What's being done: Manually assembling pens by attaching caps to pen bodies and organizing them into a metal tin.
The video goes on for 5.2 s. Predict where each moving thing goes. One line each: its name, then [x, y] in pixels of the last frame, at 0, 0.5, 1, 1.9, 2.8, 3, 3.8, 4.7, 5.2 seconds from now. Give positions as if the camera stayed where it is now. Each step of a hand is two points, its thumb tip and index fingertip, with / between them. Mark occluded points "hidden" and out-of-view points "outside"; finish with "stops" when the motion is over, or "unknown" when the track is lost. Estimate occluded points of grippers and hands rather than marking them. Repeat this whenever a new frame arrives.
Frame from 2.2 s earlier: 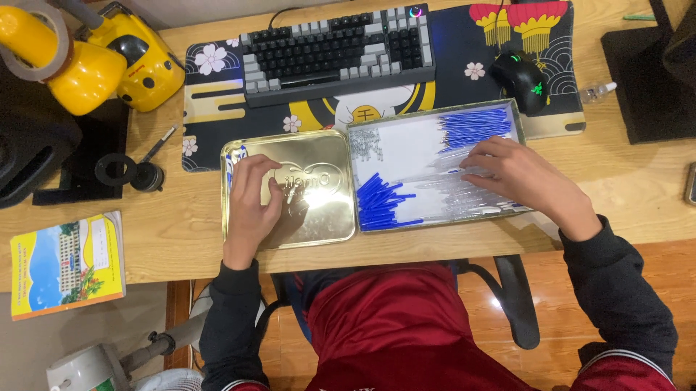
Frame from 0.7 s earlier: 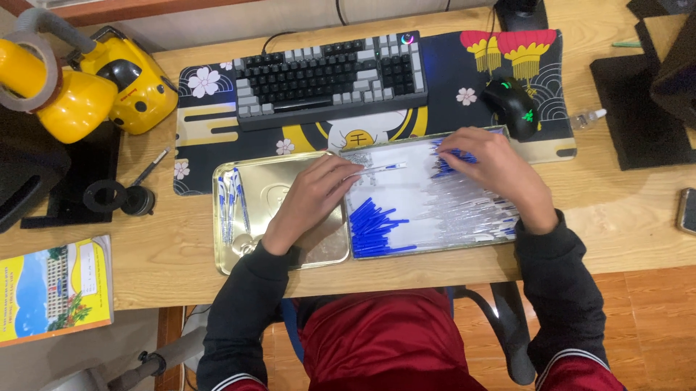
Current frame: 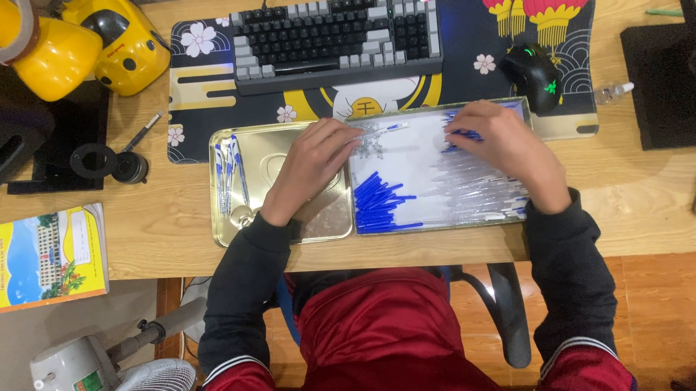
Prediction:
clear pen barrel with white clip: [378, 130] [374, 123] [364, 118] [362, 121] [371, 131] [368, 125] [369, 117] [366, 111] [361, 112]
left hand: [357, 145]/[364, 136] [348, 140]/[354, 130] [339, 137]/[345, 128] [339, 141]/[344, 132] [347, 145]/[353, 137] [345, 142]/[351, 132] [341, 133]/[349, 126] [337, 132]/[345, 121] [337, 132]/[347, 120]
right hand: [450, 140]/[447, 131] [385, 161]/[377, 153] [395, 153]/[385, 153] [392, 150]/[385, 140] [391, 150]/[387, 150] [394, 136]/[386, 129] [402, 116]/[396, 108] [396, 137]/[385, 112] [424, 125]/[412, 109]

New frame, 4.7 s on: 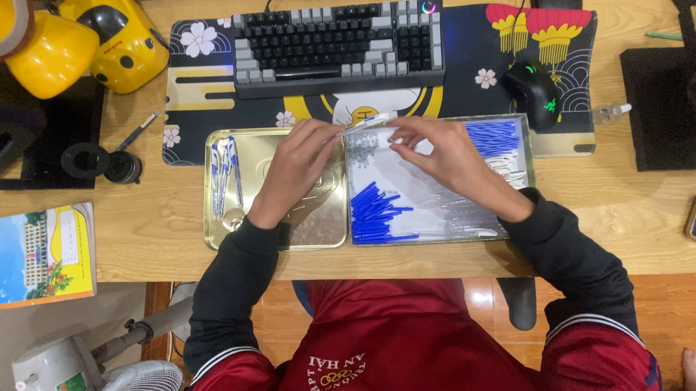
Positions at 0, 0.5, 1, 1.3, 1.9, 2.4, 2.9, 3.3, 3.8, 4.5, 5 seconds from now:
clear pen barrel with white clip: [368, 123] [363, 123] [361, 123] [358, 122] [355, 124] [367, 128] [373, 130] [372, 130] [381, 137] [363, 130] [364, 130]
thin blue ink refill: hidden hidden hidden hidden hidden [445, 140] [429, 127] [426, 126] [415, 137] hidden hidden
left hand: [338, 142]/[346, 132] [338, 142]/[348, 131] [337, 142]/[347, 129] [340, 144]/[342, 129] [338, 145]/[339, 131] [342, 148]/[349, 131] [344, 151]/[355, 134] [344, 148]/[357, 137] [348, 152]/[361, 142] [343, 148]/[351, 137] [341, 146]/[351, 135]
right hand: [397, 150]/[387, 124] [426, 139]/[415, 122] [415, 192]/[413, 195] [438, 191]/[435, 184] [476, 158]/[479, 164] [457, 150]/[454, 139] [440, 132]/[436, 124] [439, 129]/[430, 124] [418, 140]/[407, 132] [411, 213]/[405, 200] [408, 214]/[406, 209]

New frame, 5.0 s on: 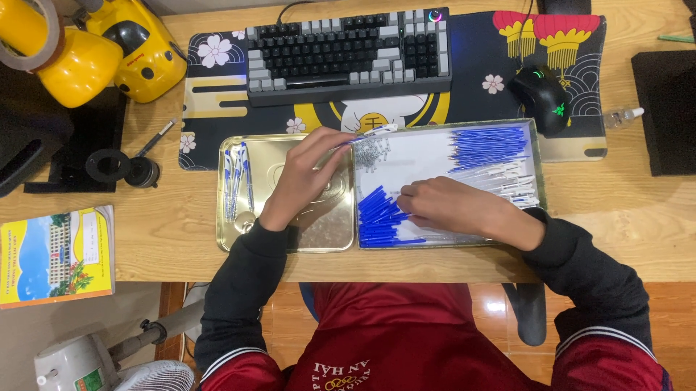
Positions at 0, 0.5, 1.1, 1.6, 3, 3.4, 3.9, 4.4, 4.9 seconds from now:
blue pen cap piece: hidden hidden hidden [400, 195] [431, 122] [438, 129] [425, 144] stops
right hand: [414, 218]/[413, 212] [413, 218]/[412, 214] [398, 223]/[397, 214] [415, 198]/[402, 191] [435, 139]/[422, 120] [439, 113]/[422, 118] [424, 147]/[410, 136] [419, 145]/[409, 134] [419, 143]/[409, 134]

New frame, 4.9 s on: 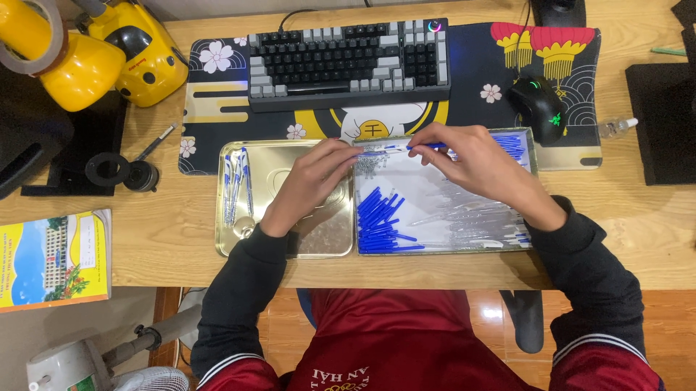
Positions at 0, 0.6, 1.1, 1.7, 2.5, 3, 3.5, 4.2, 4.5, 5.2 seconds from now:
clear pen barrel with white clip: [380, 150] [383, 165] [385, 156] [377, 155] [353, 143] [356, 134] [360, 137] [368, 163] [369, 166] [263, 178]
blue pen cap piece: [425, 147] [419, 149] [414, 150] [405, 148] [374, 127] [375, 114] [378, 122] hidden hidden hidden
left hand: [352, 163]/[363, 152] [362, 174]/[372, 165] [360, 171]/[369, 158] [359, 165]/[366, 155] [345, 159]/[346, 149] [344, 155]/[349, 142] [349, 155]/[354, 142] [361, 167]/[364, 157] [364, 169]/[367, 159] [270, 194]/[257, 172]
right hand: [419, 150]/[408, 141] [416, 163]/[404, 156] [418, 154]/[396, 139] [395, 172]/[387, 113] [360, 120]/[337, 93] [372, 117]/[349, 87] [389, 139]/[364, 93] [379, 167]/[368, 159] [381, 169]/[372, 162] [441, 147]/[428, 140]

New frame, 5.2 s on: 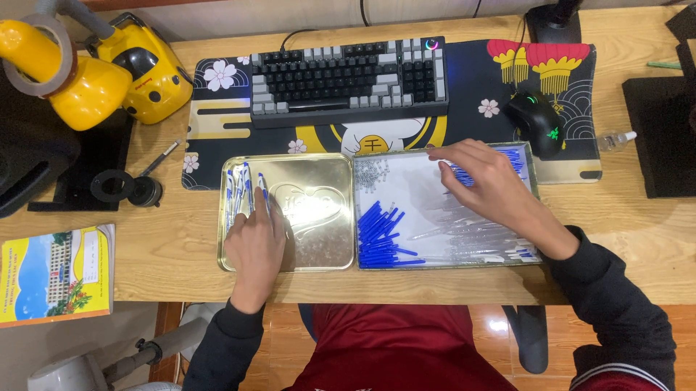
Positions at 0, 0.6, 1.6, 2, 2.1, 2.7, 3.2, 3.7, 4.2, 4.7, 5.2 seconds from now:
clear pen barrel with white clip: hidden hidden hidden hidden hidden hidden hidden [451, 182] [488, 175] [485, 178] [479, 181]
left hand: [271, 211]/[259, 190] [284, 173]/[275, 150] [367, 358]/[393, 374] [384, 375]/[391, 390] [385, 380]/[396, 387] [371, 229]/[387, 216] [370, 185]/[375, 178] [378, 192]/[382, 181] [368, 188]/[383, 170] stops
right hand: [440, 165]/[427, 158] [477, 133]/[466, 132] [530, 113]/[515, 115] [525, 116]/[512, 118] [522, 117]/[510, 118] [477, 196]/[469, 180] [466, 208]/[465, 203] [462, 190]/[456, 182] [469, 183]/[467, 180] [465, 189]/[461, 183] [460, 192]/[458, 188]

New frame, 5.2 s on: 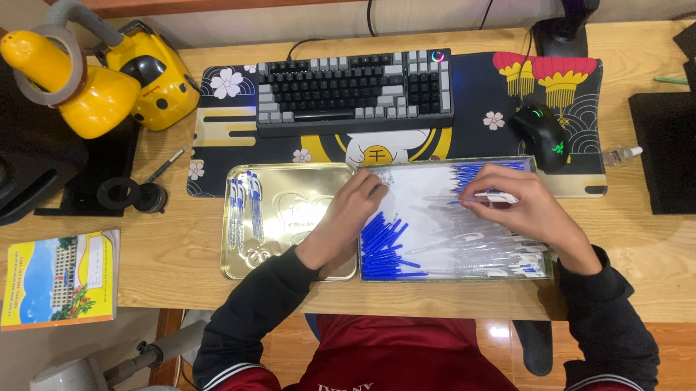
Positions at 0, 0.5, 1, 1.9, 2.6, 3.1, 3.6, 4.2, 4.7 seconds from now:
clear pen barrel with white clip: [482, 198] [456, 203] [442, 227] [439, 225] [425, 234] [390, 222] [388, 204] [387, 211] [399, 219]
thin blue ink refill: hidden hidden hidden hidden hidden hidden hidden [459, 202] [441, 220]
left hand: [369, 202]/[384, 187] [394, 214]/[411, 208] [414, 236]/[425, 231] [412, 231]/[420, 226] [426, 243]/[431, 230] [387, 200]/[401, 186] [396, 209]/[391, 169] [402, 214]/[408, 203] [408, 223]/[416, 215]
right hand: [463, 208]/[461, 204] [454, 207]/[446, 208] [439, 228]/[426, 218] [439, 230]/[428, 220] [428, 245]/[427, 236] [482, 187]/[481, 179] [478, 192]/[477, 186] [461, 206]/[452, 203] [449, 223]/[440, 222]

